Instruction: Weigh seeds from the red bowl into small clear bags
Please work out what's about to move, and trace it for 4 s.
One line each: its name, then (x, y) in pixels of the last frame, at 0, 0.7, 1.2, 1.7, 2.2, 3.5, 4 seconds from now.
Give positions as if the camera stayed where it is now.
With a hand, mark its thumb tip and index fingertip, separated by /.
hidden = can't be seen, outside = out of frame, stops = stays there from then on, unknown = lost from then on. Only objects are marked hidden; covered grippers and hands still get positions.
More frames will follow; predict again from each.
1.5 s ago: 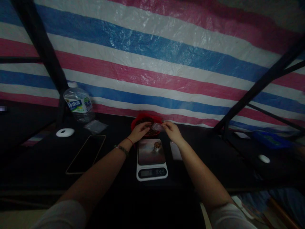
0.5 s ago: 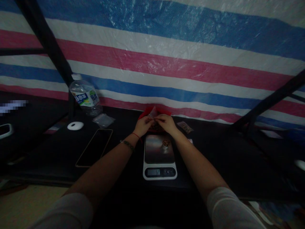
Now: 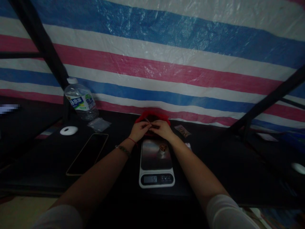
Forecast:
small clear zip bag: (149, 122) (148, 122) (150, 124) (149, 121) (152, 126) stops
small clear measuring cup: (163, 149) (163, 149) (163, 149) (163, 149) (163, 149) (163, 149) (164, 133)
left hand: (150, 125)/(151, 126) (150, 125)/(152, 126) (150, 127)/(149, 130) (152, 127)/(152, 129) (154, 132)/(155, 118) (156, 133)/(154, 121) (155, 133)/(154, 124)
right hand: (150, 129)/(148, 125) (151, 127)/(148, 124) (154, 125)/(154, 128) (154, 126)/(148, 125) (151, 129)/(149, 123) unknown

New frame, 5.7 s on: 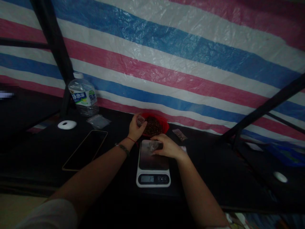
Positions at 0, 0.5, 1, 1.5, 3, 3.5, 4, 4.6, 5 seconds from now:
small clear zip bag: (140, 121) (132, 118) (136, 118) (136, 119) hidden (139, 120) (138, 120) stops
left hand: (145, 122)/(141, 114) (135, 117)/(132, 112) (141, 120)/(137, 111) (139, 119)/(137, 117) unknown
right hand: (154, 153)/(150, 140) (150, 128)/(147, 124) (148, 131)/(144, 128) (150, 130)/(147, 124) (165, 132)/(169, 136) (148, 133)/(145, 125) (153, 128)/(150, 125) (154, 131)/(151, 128) (155, 129)/(152, 128)

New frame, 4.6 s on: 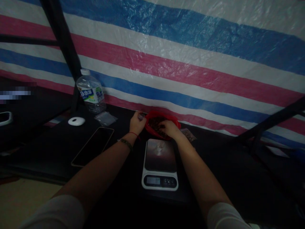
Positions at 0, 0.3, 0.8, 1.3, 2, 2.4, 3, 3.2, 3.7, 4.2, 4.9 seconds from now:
small clear zip bag: (142, 116) (142, 116) (141, 116) (142, 124) (132, 129) stops
small clear measuring cup: (161, 147) (161, 147) (161, 147) (161, 147) (160, 127) (155, 124) stops
left hand: (145, 119)/(143, 113) (146, 119)/(144, 114) (145, 117)/(142, 110) (152, 130)/(154, 113) (162, 130)/(164, 123) (155, 127)/(157, 117) (157, 130)/(160, 121) (158, 130)/(161, 121) (157, 128)/(159, 119) (155, 125)/(156, 118) (156, 128)/(158, 120)
right hand: (161, 129)/(157, 126) (162, 127)/(159, 126) (161, 128)/(158, 123) (162, 132)/(159, 127) (160, 131)/(156, 128) (162, 131)/(158, 130) (161, 125)/(157, 124) (160, 125)/(157, 122) (163, 120)/(158, 120) (159, 132)/(156, 127) (162, 127)/(159, 126)

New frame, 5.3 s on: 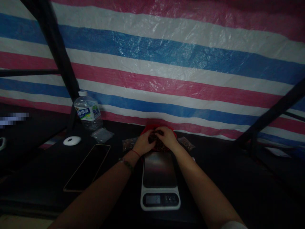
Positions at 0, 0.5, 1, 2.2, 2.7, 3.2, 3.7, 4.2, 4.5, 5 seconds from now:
small clear measuring cup: (152, 137) (152, 138) (152, 138) (150, 136) (149, 135) (151, 135) (144, 130) (147, 133) (148, 134) (151, 135)
left hand: (155, 142)/(156, 132) (155, 141)/(156, 132) (156, 142)/(157, 132) (153, 138)/(153, 131) (152, 138)/(152, 130) (153, 138)/(152, 129) (147, 132)/(143, 125) (149, 135)/(147, 127) (150, 135)/(148, 128) (152, 138)/(152, 130)
right hand: (157, 133)/(154, 131) (155, 136)/(152, 132) (154, 135)/(152, 133) (168, 157)/(164, 159) (162, 145)/(160, 146) (147, 186)/(144, 166) (151, 201)/(145, 177) (163, 147)/(156, 145) (161, 147)/(156, 149) (160, 145)/(157, 140)

